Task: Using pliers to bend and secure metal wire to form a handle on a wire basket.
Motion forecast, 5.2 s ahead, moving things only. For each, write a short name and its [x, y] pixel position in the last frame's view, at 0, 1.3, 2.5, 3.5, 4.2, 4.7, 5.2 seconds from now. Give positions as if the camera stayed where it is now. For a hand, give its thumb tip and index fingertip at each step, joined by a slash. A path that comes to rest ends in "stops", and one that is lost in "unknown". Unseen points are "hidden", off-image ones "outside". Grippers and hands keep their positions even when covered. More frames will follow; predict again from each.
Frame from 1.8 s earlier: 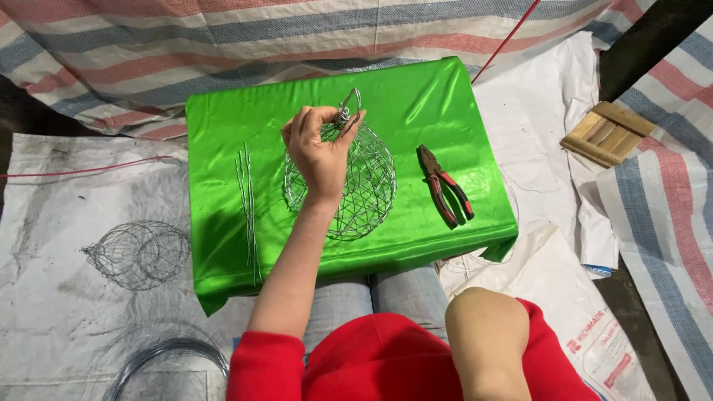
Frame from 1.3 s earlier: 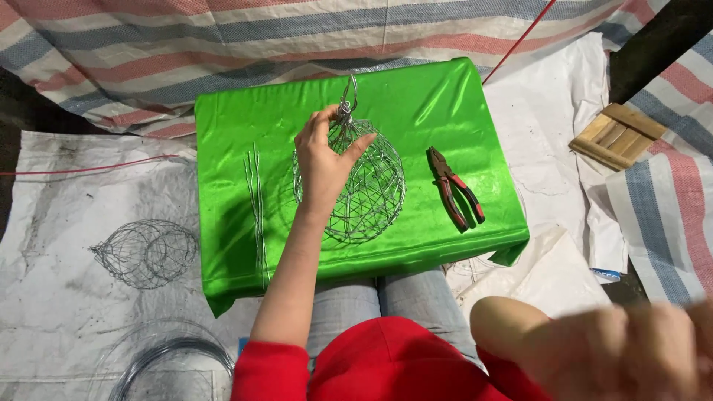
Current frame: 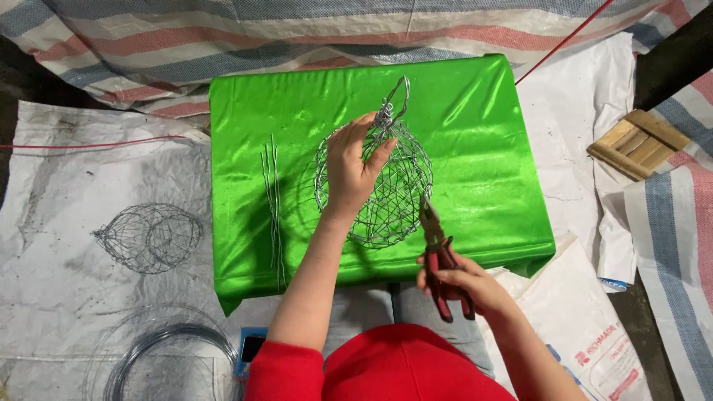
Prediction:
silver wire basket with hook: [375, 182] [375, 182] [375, 168] stops
red and black pliers: [440, 256] [476, 204] stops
left hand: [397, 138]/[382, 115] [388, 159]/[363, 113] [381, 206]/[357, 165] [381, 206]/[356, 170] [383, 205]/[357, 173] stops
right hand: [437, 271]/[423, 265] [471, 227]/[485, 207] [380, 213]/[413, 166] [382, 211]/[411, 164] [390, 204]/[412, 163] [407, 196]/[413, 165] [390, 203]/[411, 162]

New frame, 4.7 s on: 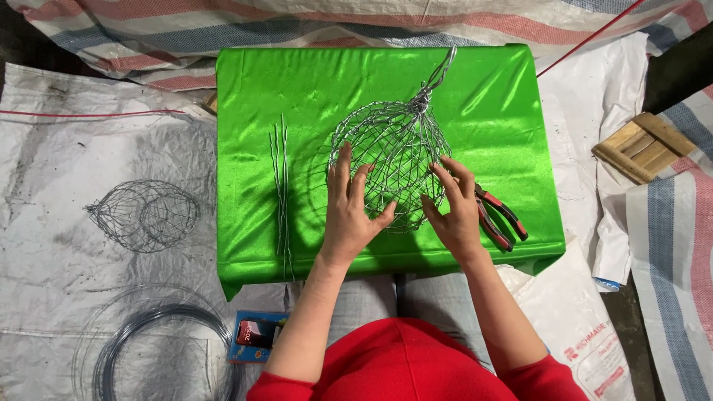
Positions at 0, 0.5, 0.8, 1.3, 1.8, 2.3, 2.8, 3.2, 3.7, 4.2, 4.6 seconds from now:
left hand: [399, 202]/[373, 167] [400, 200]/[374, 166] [399, 200]/[375, 169] [399, 209]/[379, 172] [399, 206]/[379, 172] [395, 196]/[379, 166] [387, 193]/[380, 162] [383, 193]/[380, 164] [379, 195]/[352, 154] [358, 177]/[349, 152] [359, 171]/[354, 157]
right hand: [422, 195]/[433, 163] [405, 201]/[432, 160] [413, 200]/[433, 162] [396, 203]/[436, 158] [406, 204]/[436, 164] [404, 201]/[436, 160] [404, 200]/[435, 159] [400, 206]/[436, 161] [425, 200]/[466, 159] [427, 200]/[452, 167] [427, 203]/[446, 172]

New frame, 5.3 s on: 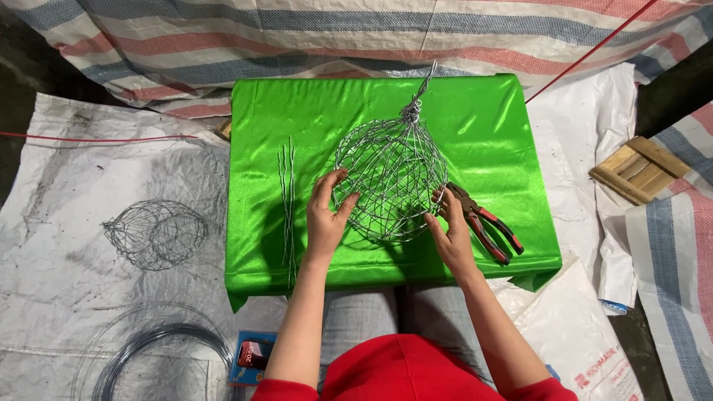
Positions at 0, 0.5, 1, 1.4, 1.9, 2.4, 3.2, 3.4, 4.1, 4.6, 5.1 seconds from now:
silver wire basket with hook: [391, 177] [392, 180] [389, 184] [400, 184] [395, 183] [400, 200] [382, 207] [390, 206] [397, 201] [416, 199] [422, 197]
left hand: [359, 189]/[347, 168] [357, 183]/[353, 179] [356, 204]/[329, 181] [368, 220]/[331, 185] [347, 184]/[339, 145] [357, 184]/[358, 145] [345, 172]/[368, 126] [357, 170]/[355, 129] [418, 223]/[374, 167] [423, 227]/[388, 165] [422, 218]/[404, 161]
right hand: [426, 216]/[444, 185] [426, 217]/[443, 186] [436, 215]/[449, 186] [424, 234]/[440, 202] [386, 279]/[398, 237] [453, 207]/[464, 175] [419, 232]/[443, 199] [435, 235]/[456, 197] [440, 185]/[440, 170] [459, 185]/[455, 180] [459, 192]/[459, 187]

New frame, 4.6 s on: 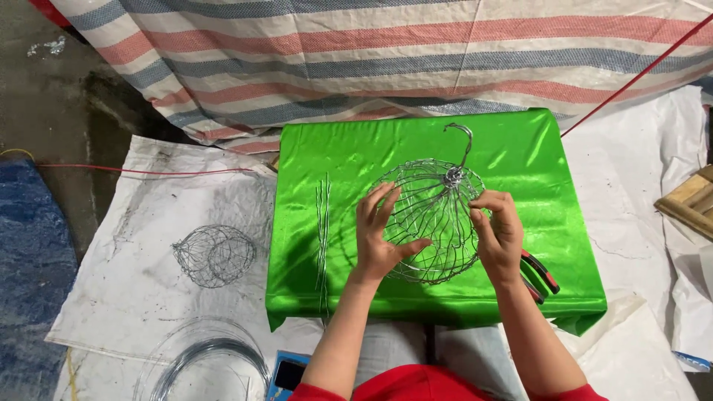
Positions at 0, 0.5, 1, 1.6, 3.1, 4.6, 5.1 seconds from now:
silver wire basket with hook: [429, 219] [438, 218] [439, 202] [439, 208] [446, 224] [441, 226] [437, 237]
left hand: [436, 247]/[401, 188] [439, 238]/[419, 185] [446, 230]/[428, 179] [451, 233]/[433, 186] [475, 225]/[442, 170] [459, 247]/[421, 192] [476, 239]/[432, 179]
right hand: [473, 207]/[470, 202] [476, 214]/[476, 209] [480, 221]/[483, 208] [478, 223]/[479, 214] [471, 225]/[488, 206] [489, 242]/[501, 236] outside

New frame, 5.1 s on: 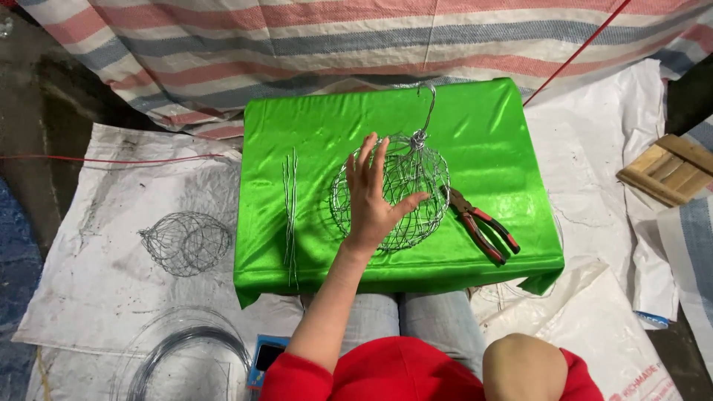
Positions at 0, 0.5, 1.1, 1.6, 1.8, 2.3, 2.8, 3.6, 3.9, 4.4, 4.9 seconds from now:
silver wire basket with hook: [393, 193] [389, 186] [394, 183] [397, 183] [397, 185] [395, 185] [400, 188] [407, 187] [405, 183] [402, 178] [402, 177]
red and black pliers: [478, 223] [478, 223] [478, 223] [478, 223] [478, 223] [478, 223] [470, 215] [489, 221] [451, 221] [445, 216] [447, 217]
left hand: [433, 194]/[387, 136] [434, 201]/[401, 130] [431, 204]/[403, 139] [431, 216]/[399, 143] [426, 198]/[393, 138] [424, 150]/[419, 131] [413, 149]/[411, 130] [429, 154]/[426, 129] [428, 165]/[428, 135] [414, 162]/[423, 135] [413, 155]/[424, 137]

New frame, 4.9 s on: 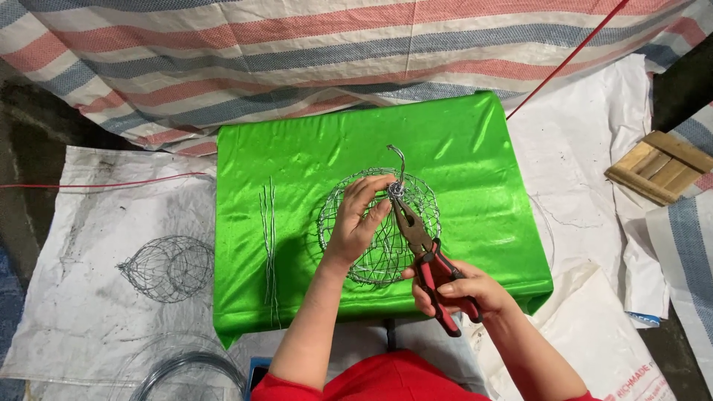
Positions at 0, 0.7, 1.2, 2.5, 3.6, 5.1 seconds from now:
silver wire basket with hook: [379, 226] [384, 240] [382, 230] [380, 242] [380, 252] [367, 256]
red and black pliers: [429, 260] [497, 198] [454, 264] [456, 255] [489, 262] [402, 266]
left hand: [388, 204]/[400, 181] [396, 217]/[409, 204] [402, 220]/[414, 202] [400, 217]/[407, 194] [384, 190]/[380, 162] [370, 241]/[363, 216]
right hand: [445, 291]/[409, 273] [502, 229]/[472, 215] [481, 305]/[438, 276] [478, 276]/[460, 272] [491, 272]/[476, 253] [411, 295]/[397, 271]

